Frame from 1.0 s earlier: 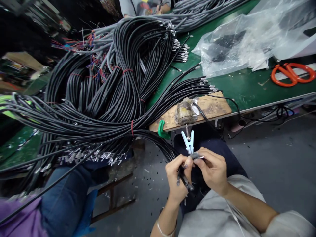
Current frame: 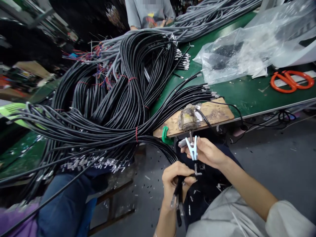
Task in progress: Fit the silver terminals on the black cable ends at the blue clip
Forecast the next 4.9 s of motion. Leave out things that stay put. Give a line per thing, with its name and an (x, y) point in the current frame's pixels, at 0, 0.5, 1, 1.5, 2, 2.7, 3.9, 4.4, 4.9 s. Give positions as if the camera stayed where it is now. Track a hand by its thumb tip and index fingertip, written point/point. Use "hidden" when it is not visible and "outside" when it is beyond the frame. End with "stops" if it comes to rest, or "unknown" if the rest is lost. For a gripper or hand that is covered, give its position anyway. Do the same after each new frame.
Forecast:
left hand: (198, 180)/(195, 176) (196, 167)/(195, 170) (201, 173)/(200, 172) (197, 169)/(198, 169) (197, 168)/(200, 171) (198, 165)/(200, 166) (198, 168)/(201, 172) (200, 170)/(202, 175) (205, 174)/(207, 176)
right hand: (197, 138)/(186, 148) (200, 134)/(192, 151) (201, 174)/(197, 176) (201, 162)/(202, 168) (206, 161)/(202, 157) (205, 159)/(207, 162) (209, 155)/(207, 150) (205, 158)/(205, 164) (203, 168)/(202, 166)

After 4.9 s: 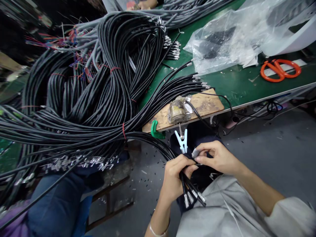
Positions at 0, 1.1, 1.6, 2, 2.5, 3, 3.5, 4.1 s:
left hand: (195, 165)/(197, 167) (192, 167)/(191, 168) (187, 157)/(185, 160) (188, 167)/(187, 167) (192, 171)/(193, 166) (190, 163)/(192, 166) (194, 164)/(196, 170) (194, 166)/(191, 174)
right hand: (193, 160)/(193, 158) (188, 143)/(193, 152) (183, 130)/(176, 144) (200, 137)/(195, 140) (195, 164)/(194, 164) (198, 157)/(190, 161) (195, 153)/(196, 147) (193, 157)/(197, 160)

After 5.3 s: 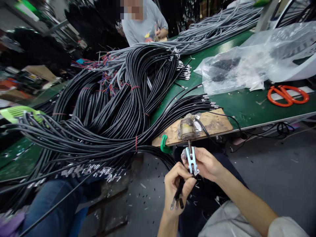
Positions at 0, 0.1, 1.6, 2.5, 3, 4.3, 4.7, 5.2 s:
left hand: (195, 178)/(191, 183) (194, 177)/(191, 183) (198, 179)/(200, 179) (201, 180)/(202, 187) (196, 176)/(199, 192) (198, 192)/(199, 199) (197, 189)/(193, 191) (193, 177)/(190, 182)
right hand: (194, 149)/(186, 159) (194, 148)/(185, 160) (202, 171)/(205, 180) (201, 166)/(203, 164) (202, 179)/(207, 168) (200, 195)/(200, 202) (196, 154)/(196, 165) (194, 147)/(184, 158)

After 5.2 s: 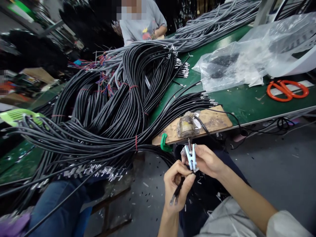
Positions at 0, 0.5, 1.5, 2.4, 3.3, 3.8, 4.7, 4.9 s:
left hand: (194, 174)/(190, 179) (197, 176)/(199, 181) (202, 181)/(204, 180) (198, 177)/(202, 179) (199, 181)/(202, 188) (199, 185)/(198, 186) (195, 181)/(194, 182) (195, 178)/(199, 184)
right hand: (194, 145)/(184, 155) (204, 185)/(205, 178) (207, 157)/(216, 174) (201, 170)/(201, 171) (203, 177)/(202, 177) (198, 151)/(198, 158) (206, 146)/(199, 152) (209, 172)/(213, 171)

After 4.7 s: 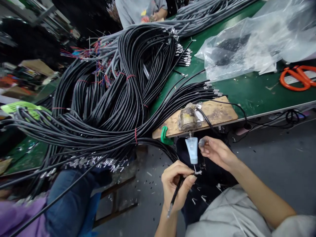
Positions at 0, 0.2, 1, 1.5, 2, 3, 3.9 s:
left hand: (196, 175)/(195, 176) (197, 172)/(200, 177) (207, 177)/(209, 178) (202, 170)/(203, 170) (196, 169)/(199, 185) (195, 177)/(194, 181) (194, 171)/(192, 180)
right hand: (208, 140)/(201, 145) (211, 167)/(215, 165) (205, 158)/(216, 172) (206, 162)/(210, 169) (206, 159)/(203, 161) (197, 147)/(200, 151) (206, 140)/(193, 146)

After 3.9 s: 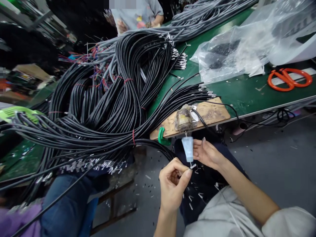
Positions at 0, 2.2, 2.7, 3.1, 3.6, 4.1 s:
black cable bundle with red tie: (133, 137) hidden hidden (134, 120) (140, 120) (142, 119)

